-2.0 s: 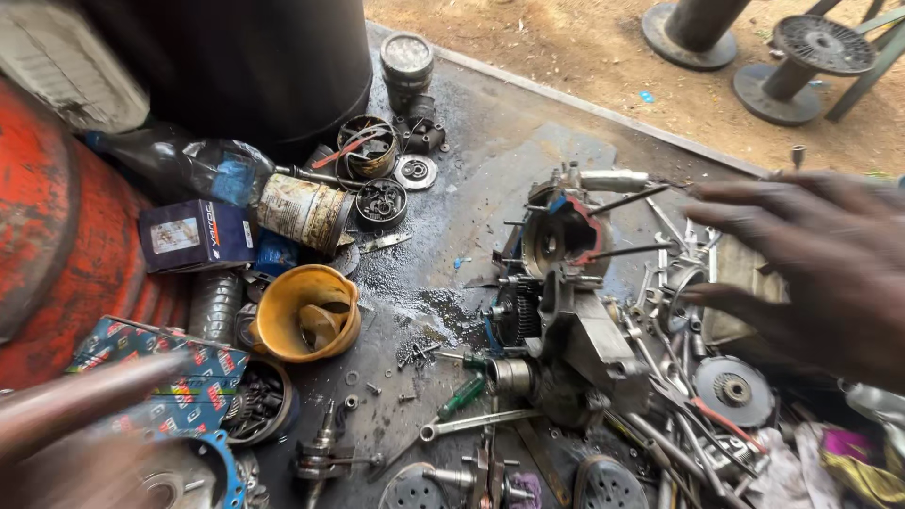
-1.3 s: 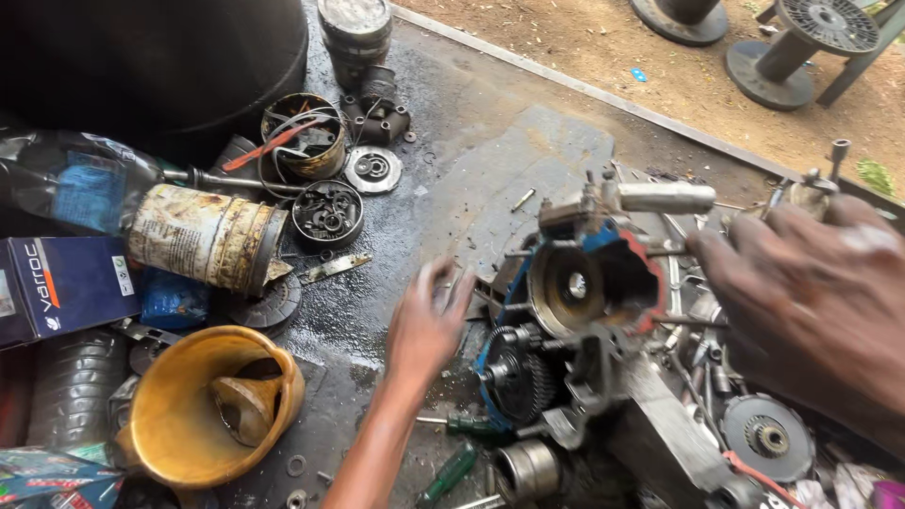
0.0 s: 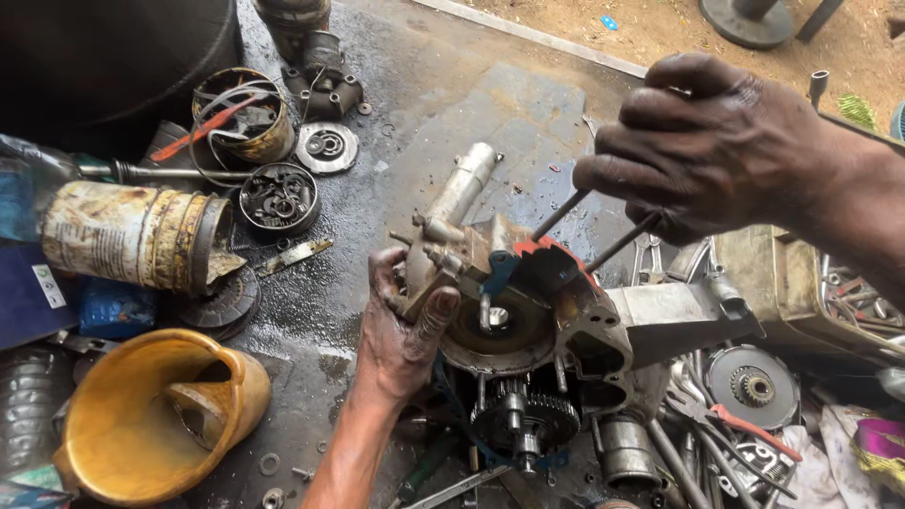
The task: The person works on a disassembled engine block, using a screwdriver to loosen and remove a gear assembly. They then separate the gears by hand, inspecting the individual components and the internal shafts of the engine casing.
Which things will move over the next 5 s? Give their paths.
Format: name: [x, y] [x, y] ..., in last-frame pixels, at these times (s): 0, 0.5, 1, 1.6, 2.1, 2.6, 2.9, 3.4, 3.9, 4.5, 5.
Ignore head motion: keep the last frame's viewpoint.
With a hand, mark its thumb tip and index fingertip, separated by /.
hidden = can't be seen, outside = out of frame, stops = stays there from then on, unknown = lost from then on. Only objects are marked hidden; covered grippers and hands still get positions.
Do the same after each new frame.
metal engine casing with two long studs: [544, 318] [526, 273] [462, 276] [427, 277] [425, 277] [487, 322] [497, 308] [502, 326] [504, 305] stops
dark stack of toothed gears: [525, 417] [523, 377] [503, 367] [464, 368] [459, 368] [518, 419] [551, 393] [526, 411] [524, 387] stops
curved blue gasket piece: [509, 460] [538, 434] [542, 418] [506, 416] [522, 411] [568, 457] [591, 427] [475, 494] outside outside outside
thin blue gasket strip: [445, 385] [431, 323] [408, 345] [383, 338] [385, 329] [435, 388] [447, 383] [434, 395] [441, 389] [447, 375] [432, 348]
left hand: [454, 297]/[419, 253] [422, 190]/[414, 182] [337, 232]/[357, 212] [403, 381]/[392, 376] [506, 434]/[500, 412] [533, 467]/[521, 451] [556, 461]/[551, 437] [459, 457]/[470, 425] outside/[424, 483] outside [455, 366]/[410, 356]
right hand: [627, 179]/[591, 165] [593, 86]/[546, 67] [421, 63]/[408, 67] [388, 56]/[341, 56] [449, 91]/[345, 10] [607, 289]/[644, 226] [597, 244]/[614, 181] [600, 269]/[589, 230] [600, 255]/[617, 216] [605, 256]/[615, 218] [610, 248]/[621, 213]

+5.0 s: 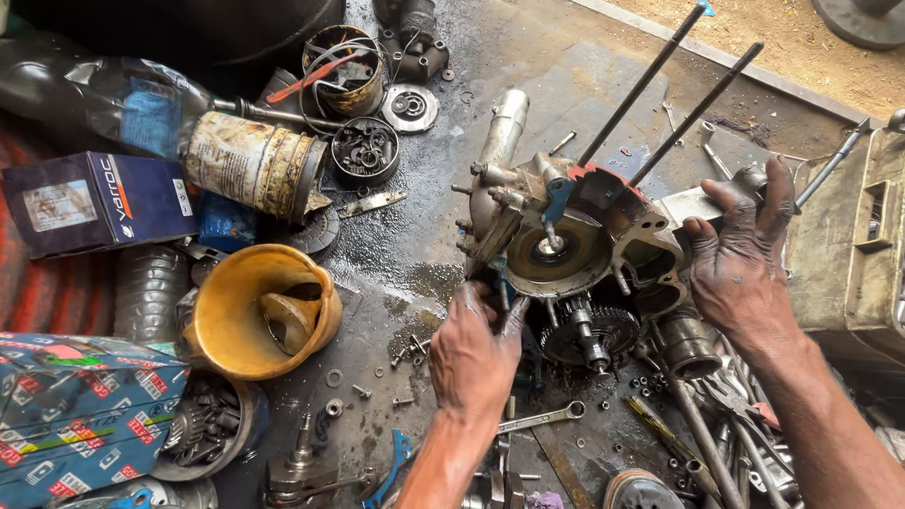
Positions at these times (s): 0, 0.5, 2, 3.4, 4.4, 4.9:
metal engine casing with two long studs: [591, 247] [590, 247] [578, 296] stops
dark stack of toothed gears: [590, 332] [587, 333] hidden hidden [580, 360] [580, 360]
thin blue gasket strip: [503, 294] [503, 293] [506, 272] hidden [426, 362] [426, 362]
left hand: [527, 309]/[484, 297] [517, 313]/[502, 327] [490, 308]/[486, 285] [493, 326]/[501, 321] [514, 349]/[489, 355] [499, 366]/[490, 375]
right hand: [689, 224]/[705, 191] [682, 223]/[698, 194] [502, 289]/[514, 273] [506, 425]/[515, 408] [554, 490]/[547, 457] [577, 442]/[578, 406]

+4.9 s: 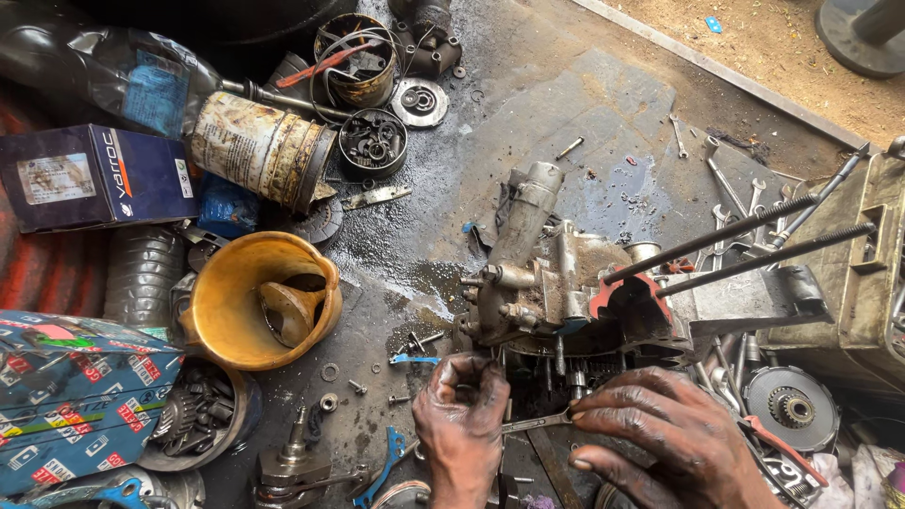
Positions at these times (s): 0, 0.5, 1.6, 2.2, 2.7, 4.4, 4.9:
metal engine casing with two long studs: [587, 308] [587, 308] [594, 273] [641, 231] [654, 223] hidden [647, 215]
dark stack of toothed gears: [587, 370] [587, 370] [605, 353] [645, 314] [665, 307] hidden [638, 305]
long green-handled screwdriver: hidden [453, 408] [453, 408] [453, 408] [453, 408] [443, 449] [651, 494]
left hand: [499, 372]/[488, 379] [420, 419]/[422, 414] [566, 193]/[564, 167] [644, 144]/[666, 119] [647, 132]/[668, 103] unknown
right hand: [577, 454]/[580, 418] [645, 394]/[666, 370] [615, 155]/[626, 77] [678, 89]/[711, 11] [687, 100]/[787, 8] [459, 440]/[441, 408] outside

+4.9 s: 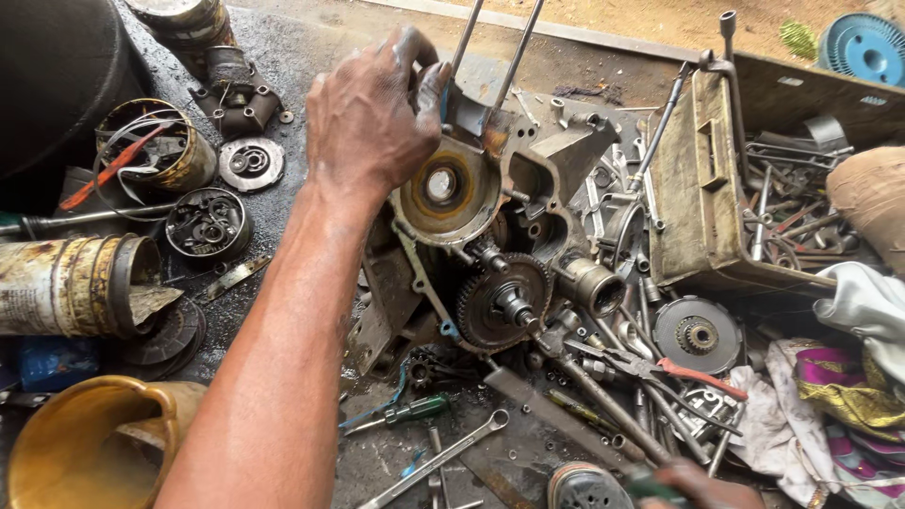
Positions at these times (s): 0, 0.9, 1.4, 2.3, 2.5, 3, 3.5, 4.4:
metal engine casing with two long studs: [488, 205] [483, 229] [487, 226] [489, 225] [487, 231] [456, 273] [440, 281] [440, 283]
dark stack of toothed gears: [505, 300] [502, 315] [504, 315] [506, 313] [503, 320] [493, 348] stops
long green-handled screwdriver: [608, 464] [646, 397] [654, 364] [583, 415] [643, 440] [617, 457] outside [605, 502]
left hand: [431, 87]/[422, 66] [438, 114]/[430, 101] [443, 105]/[434, 97] [436, 126]/[432, 94] [449, 124]/[436, 98] [397, 204]/[387, 176] [348, 219]/[352, 188] [440, 359]/[444, 313]
right hand: [640, 494]/[639, 475] [689, 403]/[671, 393] [689, 365]/[682, 384] [585, 447]/[581, 408] [656, 464]/[627, 416] [623, 481]/[601, 431] [579, 495]/[565, 428] [573, 496]/[568, 438]

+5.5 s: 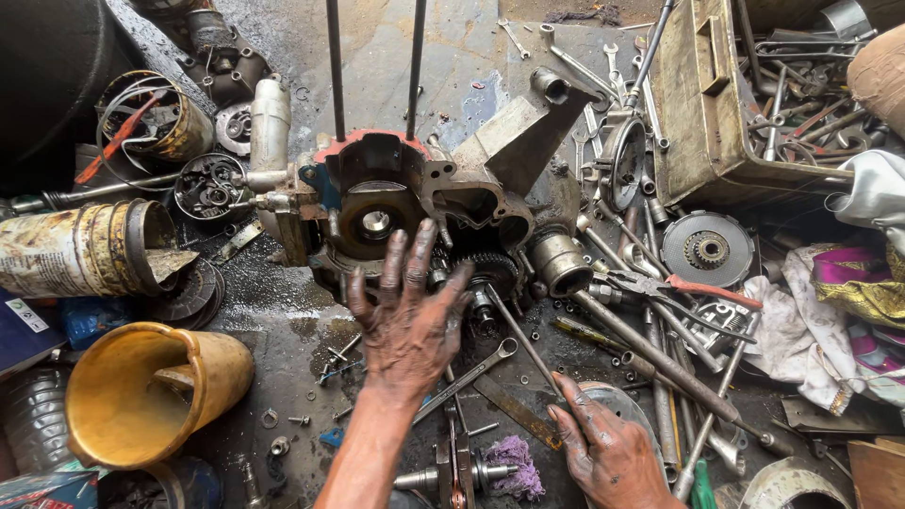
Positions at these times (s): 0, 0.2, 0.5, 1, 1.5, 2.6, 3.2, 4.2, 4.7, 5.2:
left hand: [458, 299]/[473, 267] [464, 316]/[480, 277] [513, 330]/[477, 279] [499, 324]/[475, 280] [499, 323]/[472, 281] [496, 324]/[469, 285] [505, 328]/[463, 283] [490, 330]/[441, 306] [483, 334]/[441, 307] [483, 335]/[444, 310]
right hand: [554, 419]/[560, 375] [554, 419]/[560, 374] [552, 418]/[557, 371] [544, 406]/[530, 395] [553, 415]/[537, 425] [543, 390]/[529, 411] [556, 387]/[568, 362] [564, 438]/[547, 388] [541, 407]/[539, 393] [540, 414]/[540, 402]

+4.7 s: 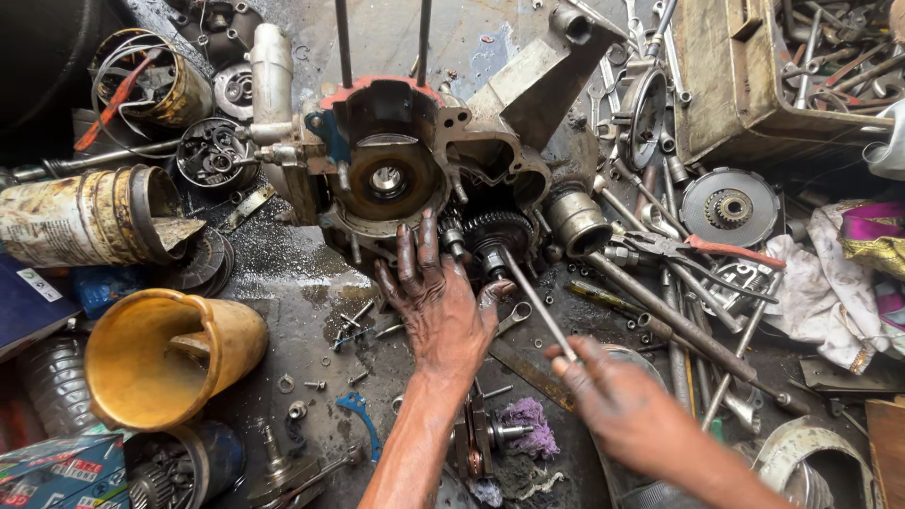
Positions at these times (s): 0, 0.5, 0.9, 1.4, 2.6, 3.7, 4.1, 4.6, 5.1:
dark stack of toothed gears: [495, 239] [495, 239] [495, 239] [495, 239] [495, 239] [496, 248] [515, 296] [541, 385] [509, 427]
long green-handled screwdriver: [568, 352] [565, 353] [575, 357] [600, 366] [571, 417] stops
thin metal circlip: hidden hidden hidden hidden [554, 354] [531, 347] stops
left hand: [498, 291]/[454, 264] [498, 292]/[458, 267] [499, 290]/[458, 258] [473, 278]/[458, 263] [446, 327]/[435, 306] [488, 286]/[466, 268] [496, 328]/[470, 286] [505, 391]/[495, 360] [470, 396]/[481, 400]
right hand: [559, 362]/[556, 349] [558, 369]/[557, 359] [570, 381]/[571, 344] [594, 382]/[602, 349] [555, 354]/[550, 336] [520, 258]/[560, 253] [549, 293]/[532, 236] [555, 376]/[563, 320] [528, 390]/[531, 395]

